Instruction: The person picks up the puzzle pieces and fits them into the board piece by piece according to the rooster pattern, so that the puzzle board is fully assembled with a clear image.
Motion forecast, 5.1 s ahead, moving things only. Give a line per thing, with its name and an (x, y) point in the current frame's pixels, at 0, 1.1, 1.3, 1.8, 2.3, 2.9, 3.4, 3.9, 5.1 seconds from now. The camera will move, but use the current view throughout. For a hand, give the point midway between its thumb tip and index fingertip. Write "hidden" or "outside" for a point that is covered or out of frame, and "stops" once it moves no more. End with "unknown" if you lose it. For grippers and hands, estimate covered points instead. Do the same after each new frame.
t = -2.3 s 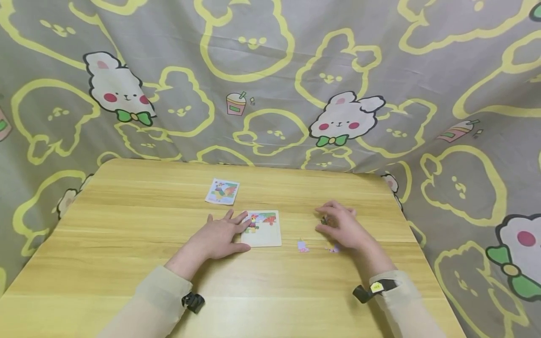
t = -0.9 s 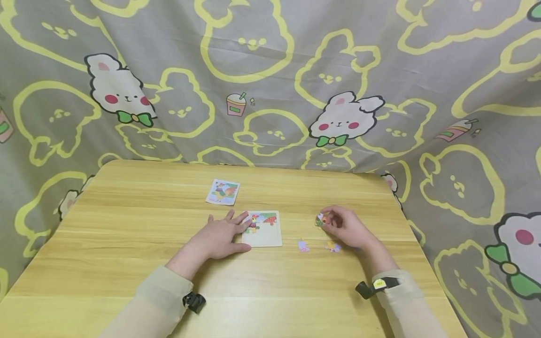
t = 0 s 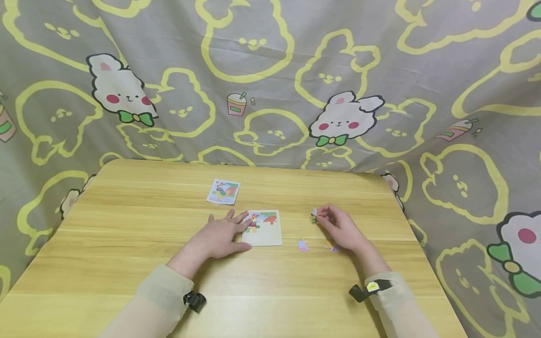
green multicolored puzzle piece: (315, 215) (305, 213) (300, 212) (287, 218) (274, 221) (263, 225) stops
right hand: (319, 217) (308, 213) (302, 214) (287, 218) (275, 222) (265, 226) (263, 228) (261, 226) (267, 230)

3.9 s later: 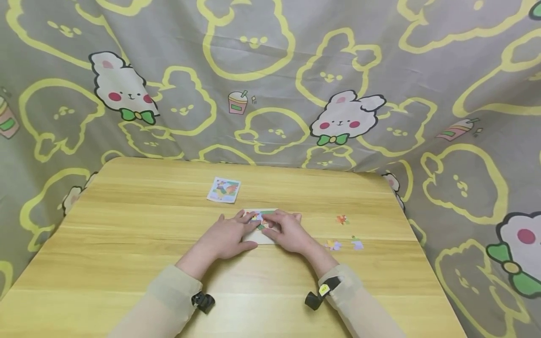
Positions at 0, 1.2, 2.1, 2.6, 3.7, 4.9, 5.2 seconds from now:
right hand: (261, 225) (267, 229) (303, 225) (326, 220) (344, 222) (340, 217) (335, 213)

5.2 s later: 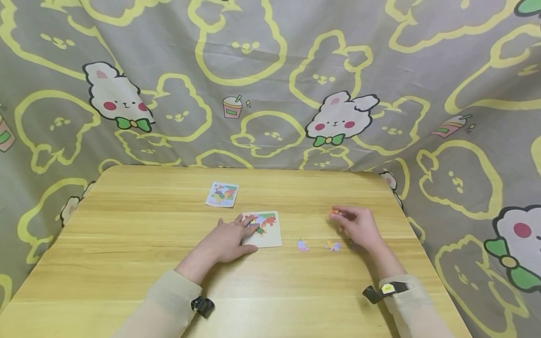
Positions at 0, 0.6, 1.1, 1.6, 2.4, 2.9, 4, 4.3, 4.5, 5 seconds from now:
orange puzzle piece: (335, 214) (323, 212) (313, 211) (305, 215) (290, 217) (277, 224) (268, 226) stops
right hand: (333, 213) (322, 214) (312, 214) (302, 216) (286, 220) (274, 225) (267, 229) (268, 229) stops

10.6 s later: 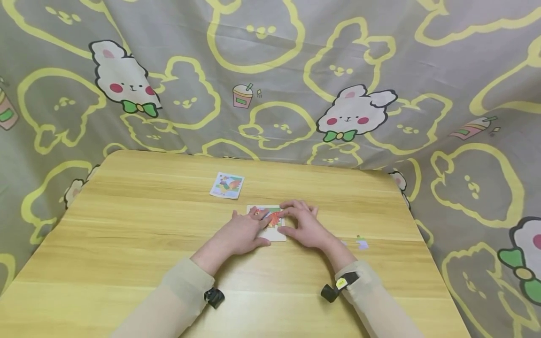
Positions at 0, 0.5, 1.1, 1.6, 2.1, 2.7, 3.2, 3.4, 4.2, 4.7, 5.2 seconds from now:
right hand: (277, 224) (277, 222) (277, 221) (277, 223) (277, 224) (278, 224) (278, 224) (278, 224) (278, 224) (281, 225) (301, 230)

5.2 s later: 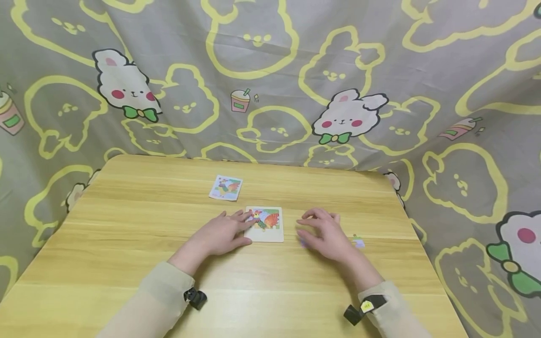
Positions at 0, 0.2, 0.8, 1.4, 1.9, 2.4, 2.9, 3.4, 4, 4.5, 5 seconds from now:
lavender puzzle piece: (303, 241) (303, 241) (305, 243) (304, 242) (302, 241) (297, 235) (283, 230) (271, 231) (257, 231) stops
right hand: (298, 230) (305, 233) (306, 245) (304, 245) (302, 244) (297, 238) (283, 233) (270, 233) (256, 234) stops

